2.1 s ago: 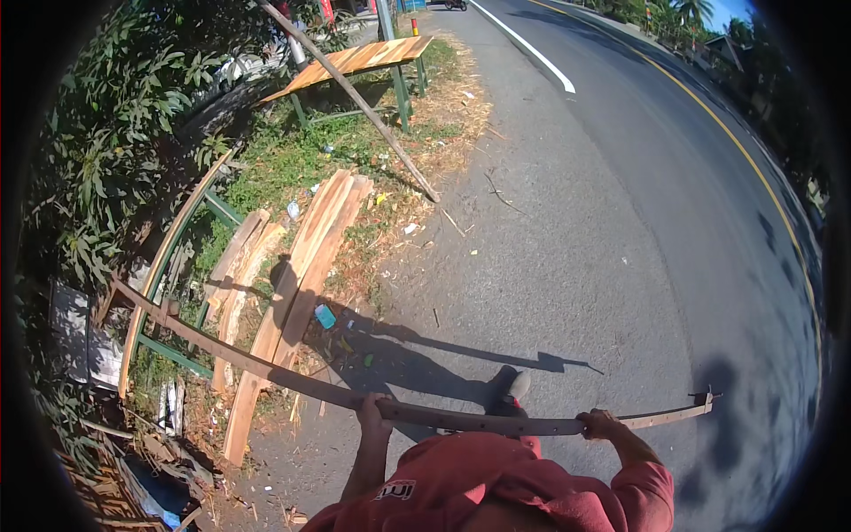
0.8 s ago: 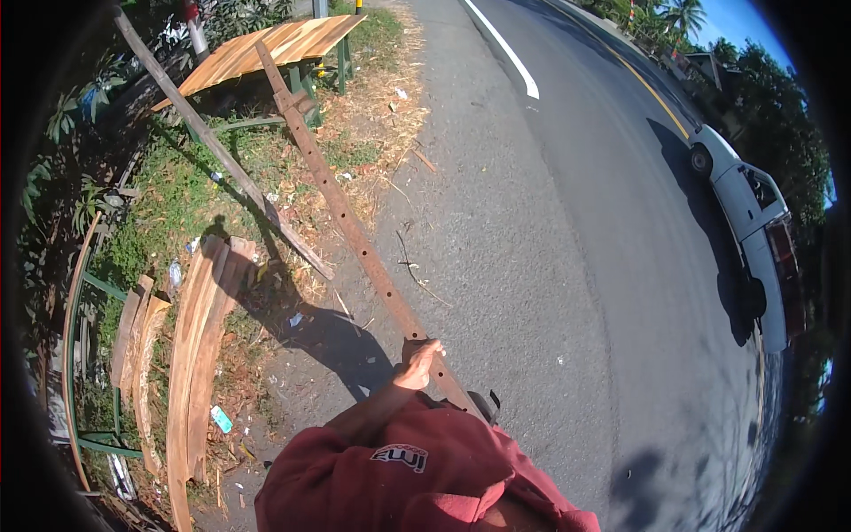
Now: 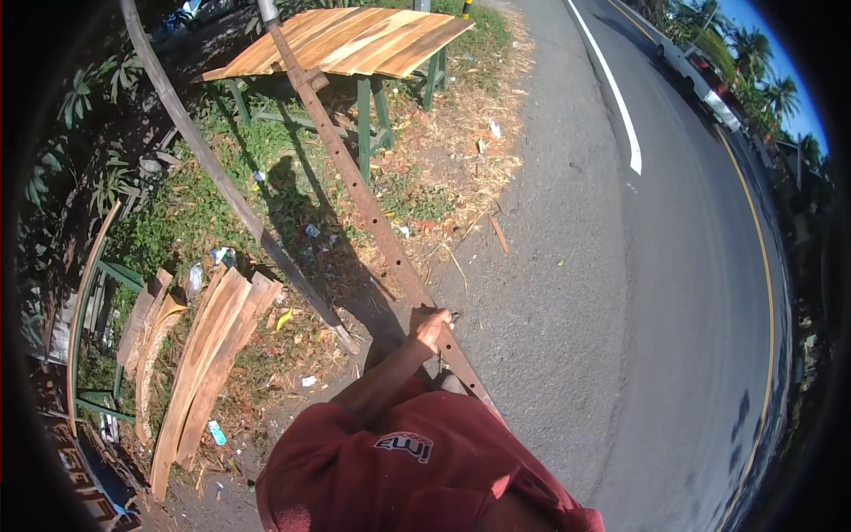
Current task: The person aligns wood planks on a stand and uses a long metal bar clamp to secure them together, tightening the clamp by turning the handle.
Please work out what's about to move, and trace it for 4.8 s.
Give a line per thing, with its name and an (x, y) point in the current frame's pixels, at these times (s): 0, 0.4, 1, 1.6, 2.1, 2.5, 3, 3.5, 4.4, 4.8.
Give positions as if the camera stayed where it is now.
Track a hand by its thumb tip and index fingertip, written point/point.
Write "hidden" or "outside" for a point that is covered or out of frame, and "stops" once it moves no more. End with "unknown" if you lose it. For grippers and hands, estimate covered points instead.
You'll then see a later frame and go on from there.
long rusty metal bar clamp: (412, 286) (381, 215) (341, 154) (333, 126) (322, 130) (319, 135) (343, 131) (344, 130) (338, 98) (338, 98)
left hand: (445, 310)/(446, 317) (389, 196)/(390, 202) (347, 104)/(342, 108) (318, 49)/(316, 54) (293, 59)/(291, 64) (291, 66)/(287, 77) (301, 57)/(298, 67) (299, 57)/(296, 66) (225, 80)/(220, 87) (187, 144)/(187, 148)
right hand: (541, 480)/(547, 468) (530, 351)/(534, 339) (487, 208)/(490, 202) (447, 106)/(451, 102) (404, 83)/(406, 82) (368, 71)/(372, 72) (348, 59)/(353, 60) (347, 76)/(348, 79) (315, 57)/(317, 52) (268, 77)/(270, 72)

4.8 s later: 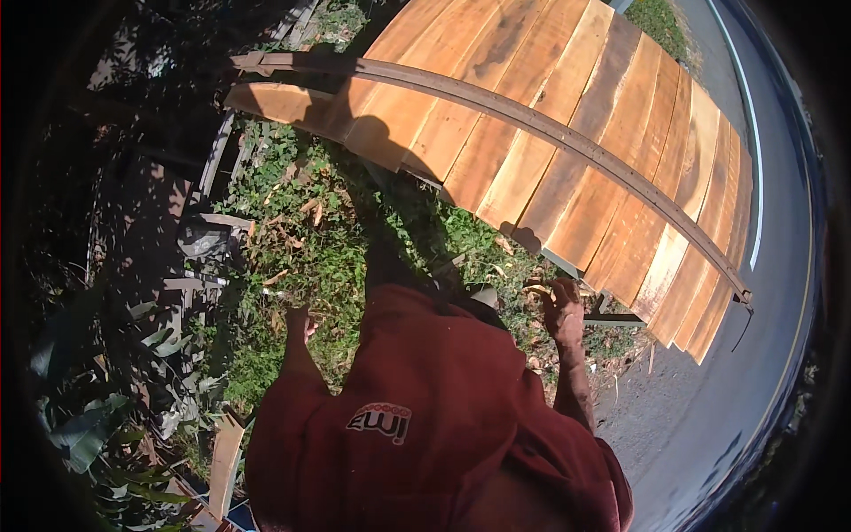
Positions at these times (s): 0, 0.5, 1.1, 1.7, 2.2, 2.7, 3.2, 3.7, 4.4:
long rusty metal bar clamp: (532, 122) (532, 122) (532, 122) (532, 122) (366, 57) (346, 62) (333, 54) (327, 44) (286, 44)
left hand: (305, 303)/(308, 307) (266, 204)/(265, 206) (255, 142)/(253, 146) (272, 115)/(269, 110) (322, 85)/(337, 58) (331, 85)/(339, 73) (322, 80)/(329, 68) (318, 66)/(324, 57) (257, 68)/(257, 70)
right hand: (547, 295)/(551, 282) (481, 235)/(489, 222) (496, 191)/(508, 184) (516, 176)/(535, 185) (550, 195)/(565, 209) (374, 42)/(389, 42) (346, 32)/(356, 34) (355, 32)/(363, 34) (337, 10)/(343, 9)

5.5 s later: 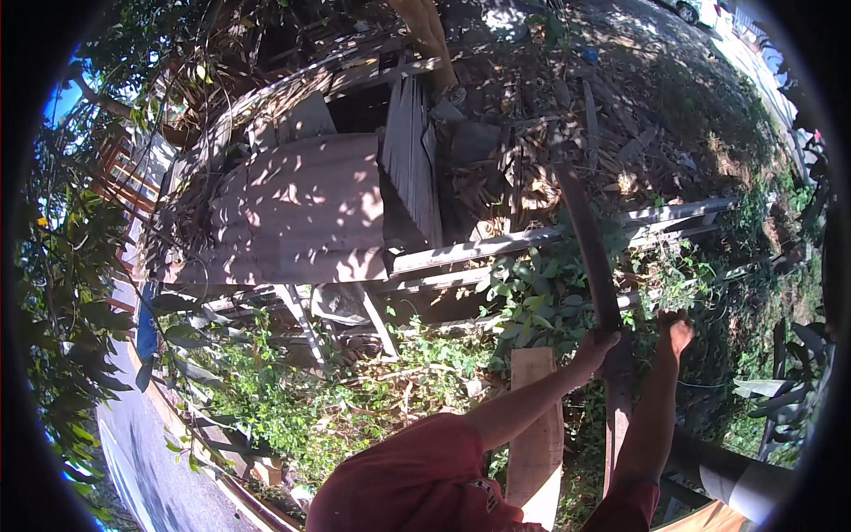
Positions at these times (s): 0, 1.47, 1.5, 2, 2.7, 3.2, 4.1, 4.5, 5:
long rusty metal bar clamp: (617, 446) outside outside outside outside outside outside outside outside
small metal clamp pin: (673, 317) (669, 517) (669, 519) outside (595, 511) (593, 498) (628, 507) (631, 505) (633, 496)
left hand: (609, 331)/(602, 332) (578, 523)/(584, 510) (576, 519)/(588, 506) (610, 469)/(637, 468) (632, 500)/(665, 502) (639, 477)/(668, 482) (638, 490)/(668, 489) stops
right hand: (664, 307)/(661, 311) (670, 514)/(679, 509) (668, 515)/(677, 509) outside (580, 519)/(581, 520) (581, 498)/(583, 495) (617, 507)/(619, 506) (616, 504)/(618, 504) (626, 497)/(624, 496)

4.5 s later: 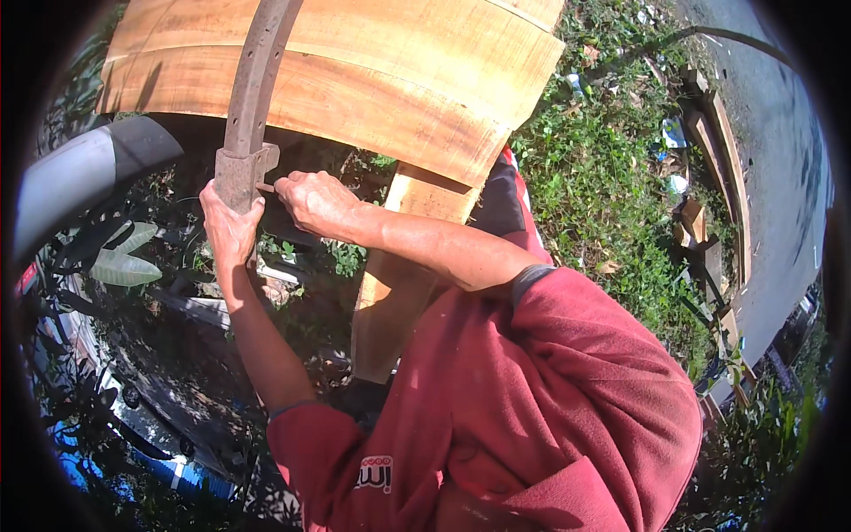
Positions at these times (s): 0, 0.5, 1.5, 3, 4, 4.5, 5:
long rusty metal bar clamp: (273, 20) (269, 33) (273, 57) outside outside outside outside
left hand: (256, 201)/(215, 179) (255, 205)/(219, 181) (248, 227)/(220, 199) (226, 238)/(198, 238) (232, 204)/(200, 206) (557, 108)/(537, 86) (565, 109)/(564, 110)
right hand: (291, 203)/(288, 195) (276, 201)/(279, 197) (260, 147)/(280, 141) outside (630, 105)/(626, 103) (548, 34)/(535, 45) (582, 66)/(572, 56)

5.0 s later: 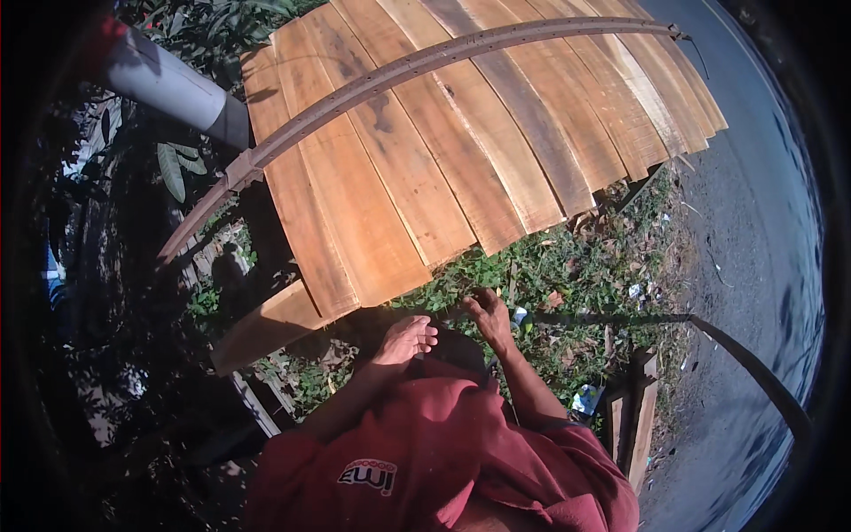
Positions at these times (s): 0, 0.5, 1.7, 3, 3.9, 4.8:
left hand: (423, 320)/(430, 321) (411, 285)/(423, 287) (449, 280)/(450, 237) (450, 287)/(449, 242) (451, 279)/(450, 235) (432, 282)/(437, 238)
right hand: (466, 301)/(475, 291) (478, 348)/(483, 333) (508, 231)/(502, 230) (503, 223)/(498, 227) (499, 215)/(492, 231) (448, 238)/(445, 244)

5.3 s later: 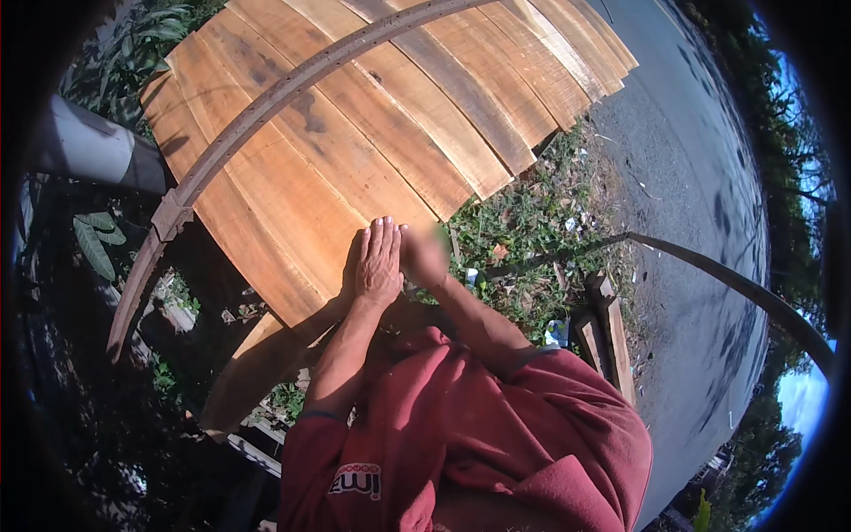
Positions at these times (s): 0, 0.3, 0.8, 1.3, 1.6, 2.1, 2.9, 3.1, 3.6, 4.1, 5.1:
left hand: (399, 269)/(396, 227) (399, 267)/(399, 228) (402, 270)/(395, 225) (401, 270)/(396, 227) (401, 269)/(396, 227) (403, 268)/(398, 227) (270, 275)/(275, 284) (268, 275)/(275, 284) (267, 273)/(273, 279) (264, 274)/(270, 282) (299, 258)/(270, 245)
right hand: (408, 229)/(409, 234) (408, 237)/(413, 240) (464, 198)/(452, 205) (452, 199)/(450, 211) (453, 197)/(451, 211) (453, 195)/(452, 211) (347, 314)/(332, 276) (345, 313)/(333, 276) (345, 305)/(331, 276) (342, 302)/(329, 274) (469, 206)/(473, 207)

